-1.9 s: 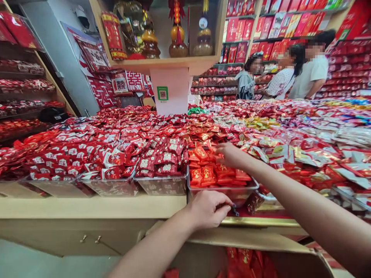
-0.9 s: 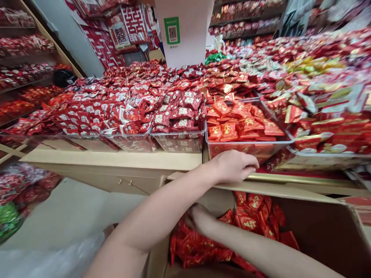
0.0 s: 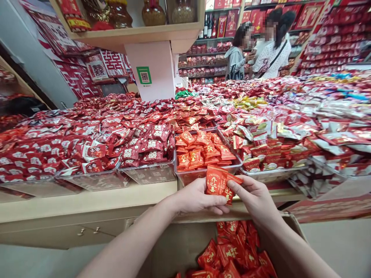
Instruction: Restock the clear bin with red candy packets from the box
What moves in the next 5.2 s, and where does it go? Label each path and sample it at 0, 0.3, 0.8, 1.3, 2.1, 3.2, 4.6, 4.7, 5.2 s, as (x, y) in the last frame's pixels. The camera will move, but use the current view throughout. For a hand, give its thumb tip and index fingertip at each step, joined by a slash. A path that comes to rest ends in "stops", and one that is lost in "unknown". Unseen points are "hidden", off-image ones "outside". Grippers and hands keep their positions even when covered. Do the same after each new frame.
red candy packet with gold lettering: (230, 185) (233, 178) (211, 166) hidden hidden hidden hidden hidden hidden
red candy packet with gold lettering: (215, 182) (208, 175) (199, 168) (193, 162) (215, 171) (221, 134) hidden hidden hidden
left hand: (231, 201)/(233, 193) (228, 188)/(227, 179) (214, 175)/(219, 171) (194, 159)/(208, 163) (216, 176)/(217, 166) (198, 141)/(199, 130) (198, 141)/(202, 136) (197, 140)/(199, 135) (193, 144)/(197, 135)
right hand: (229, 182)/(226, 183) (234, 181)/(236, 170) (215, 191)/(209, 178) (216, 135)/(215, 137) (217, 173)/(219, 180) (222, 142)/(223, 138) (209, 137)/(207, 138) (207, 137)/(207, 138) (203, 139)/(206, 139)

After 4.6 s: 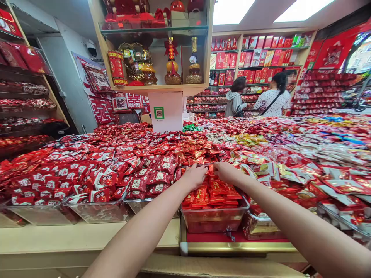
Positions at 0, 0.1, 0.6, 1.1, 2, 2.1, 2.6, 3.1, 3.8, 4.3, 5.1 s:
red candy packet with gold lettering: hidden hidden hidden hidden hidden hidden hidden hidden hidden (216, 197) (215, 169)
right hand: (216, 172)/(215, 173) (215, 173)/(214, 173) (210, 174)/(213, 173) (210, 175)/(213, 175) (205, 177)/(206, 174) (206, 177)/(207, 173) (220, 174)/(216, 174) (221, 178)/(216, 175) (216, 165)/(215, 162) (222, 210)/(220, 197) (217, 180)/(221, 173)

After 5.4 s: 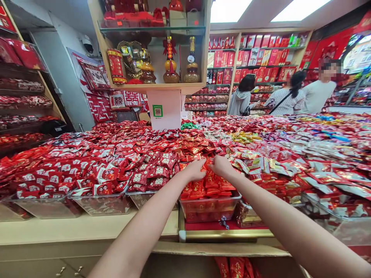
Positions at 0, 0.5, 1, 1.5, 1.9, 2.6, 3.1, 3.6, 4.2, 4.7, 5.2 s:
red candy packet with gold lettering: hidden hidden hidden hidden hidden hidden hidden outside (211, 215) (210, 199) (209, 184)
left hand: (206, 173)/(208, 159) (211, 173)/(210, 168) (205, 173)/(207, 172) (215, 184)/(215, 183) (215, 184)/(215, 183) (191, 196)/(194, 191) (186, 179)/(188, 174) (191, 192)/(193, 189) (208, 203)/(218, 205) (215, 206)/(207, 193) unknown
right hand: (211, 163)/(213, 163) (219, 166)/(219, 168) (218, 170)/(218, 169) (221, 185)/(221, 183) (224, 185)/(222, 184) (234, 257)/(227, 263) unknown

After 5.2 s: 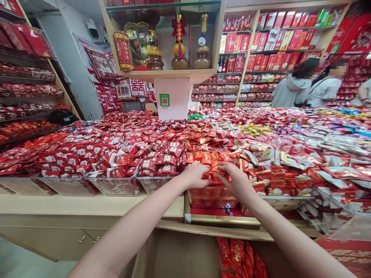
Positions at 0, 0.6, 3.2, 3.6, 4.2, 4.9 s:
red candy packet with gold lettering: hidden hidden hidden hidden (229, 235) (218, 181)
right hand: (217, 173)/(217, 170) (211, 178)/(212, 175) unknown

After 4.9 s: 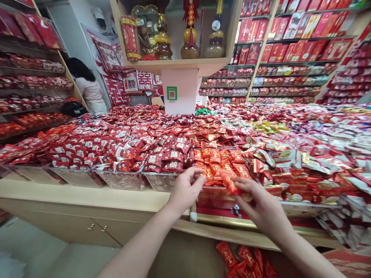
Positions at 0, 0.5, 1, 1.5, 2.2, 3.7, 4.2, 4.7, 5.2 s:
red candy packet with gold lettering: (230, 182) (228, 177) (244, 174) (230, 175) (228, 189) hidden hidden hidden hidden
left hand: (207, 178)/(207, 177) (214, 174)/(207, 156) (214, 186)/(212, 172) (221, 171)/(220, 163) (222, 181)/(219, 174) (208, 180)/(211, 175) (229, 207)/(237, 206) (225, 190)/(232, 191) (241, 207)/(237, 196)
right hand: (236, 198)/(233, 191) (232, 185)/(231, 181) (249, 183)/(252, 182) (242, 192)/(237, 193) (236, 206)/(239, 208) unknown

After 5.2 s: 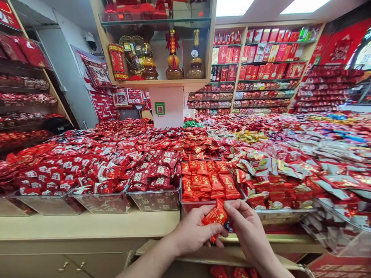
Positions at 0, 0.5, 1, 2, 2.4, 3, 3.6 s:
red candy packet with gold lettering: (216, 219) (219, 215) (214, 212) (201, 183) (197, 183) (202, 184) (202, 184)
left hand: (227, 223)/(225, 212) (217, 205)/(222, 214) (215, 206)/(210, 192) (194, 183)/(191, 175) (188, 190)/(187, 180) (190, 190)/(185, 182) (191, 196)/(187, 189)
right hand: (227, 205)/(229, 211) (230, 208)/(226, 209) (226, 230)/(217, 224) (214, 199)/(211, 200) (202, 190)/(198, 182) (233, 189)/(233, 192) (232, 187)/(228, 184)

